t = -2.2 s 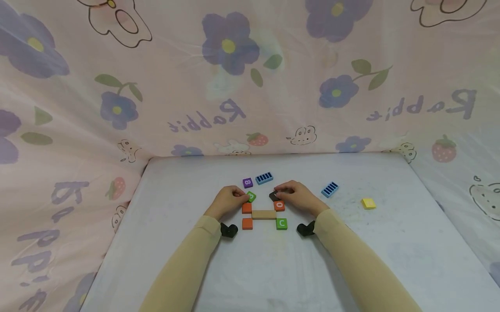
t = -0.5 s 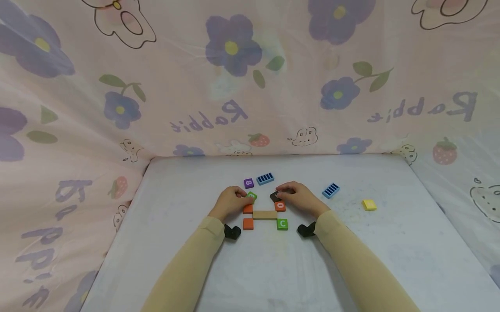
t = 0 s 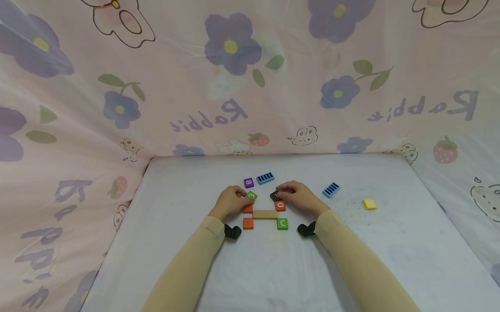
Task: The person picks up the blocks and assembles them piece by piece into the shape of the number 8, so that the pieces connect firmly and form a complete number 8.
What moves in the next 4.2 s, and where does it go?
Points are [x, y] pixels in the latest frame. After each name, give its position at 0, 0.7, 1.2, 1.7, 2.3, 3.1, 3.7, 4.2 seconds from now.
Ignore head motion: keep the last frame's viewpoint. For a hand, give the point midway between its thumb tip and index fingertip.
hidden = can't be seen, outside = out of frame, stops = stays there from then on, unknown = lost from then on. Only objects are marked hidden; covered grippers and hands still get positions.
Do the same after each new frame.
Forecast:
blue striped block: [265, 178] [265, 178] [264, 178] [264, 183] [263, 188] stops
right hand: [280, 193] [279, 189] [271, 175] [272, 182] [271, 186] [271, 186] [275, 190] [277, 190]

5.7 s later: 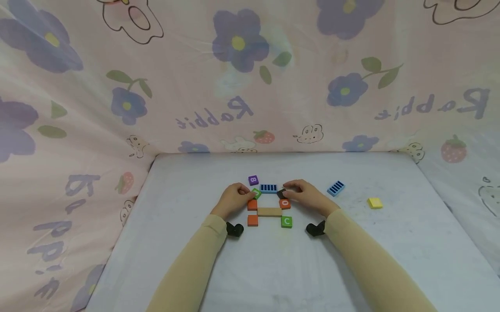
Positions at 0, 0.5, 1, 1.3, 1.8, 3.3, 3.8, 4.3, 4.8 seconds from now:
purple letter B tile: [253, 180] [253, 180] [253, 180] [253, 180] [253, 180] [250, 203] [256, 234] stops
left hand: [253, 195] [248, 209] [249, 211] [249, 211] [248, 183] [249, 207] [255, 238] stops
right hand: [286, 190] [295, 220] stops

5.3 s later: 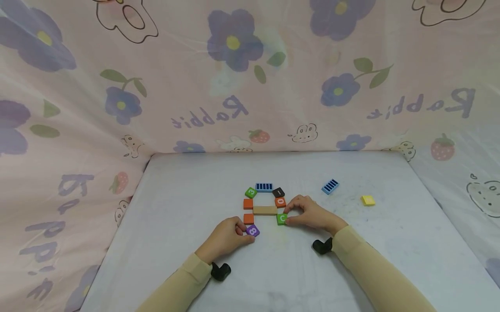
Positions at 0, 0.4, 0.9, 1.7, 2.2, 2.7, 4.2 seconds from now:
yellow square tile: [368, 200] [368, 200] [368, 200] [368, 200] [369, 201] [367, 203] [305, 220]
right hand: [288, 218] [288, 218] [299, 210] [367, 195] [372, 200] [371, 202] [311, 225]

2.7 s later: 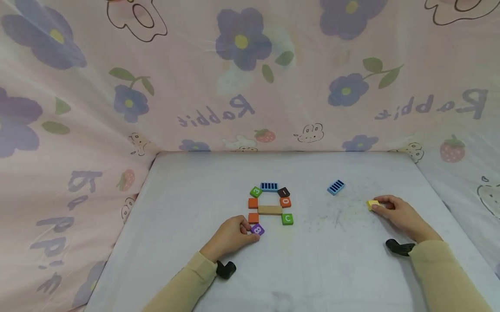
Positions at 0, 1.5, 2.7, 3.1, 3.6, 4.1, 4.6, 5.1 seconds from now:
yellow square tile: [373, 205] [312, 221] [287, 233] stops
right hand: [377, 204] [316, 225] [295, 238] stops

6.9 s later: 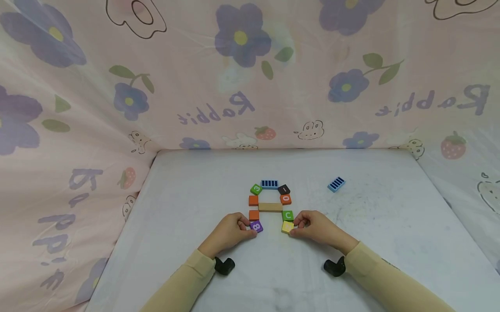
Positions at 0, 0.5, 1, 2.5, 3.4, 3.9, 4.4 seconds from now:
right hand: [295, 232] [295, 232] [295, 232] [342, 185] [341, 191] stops

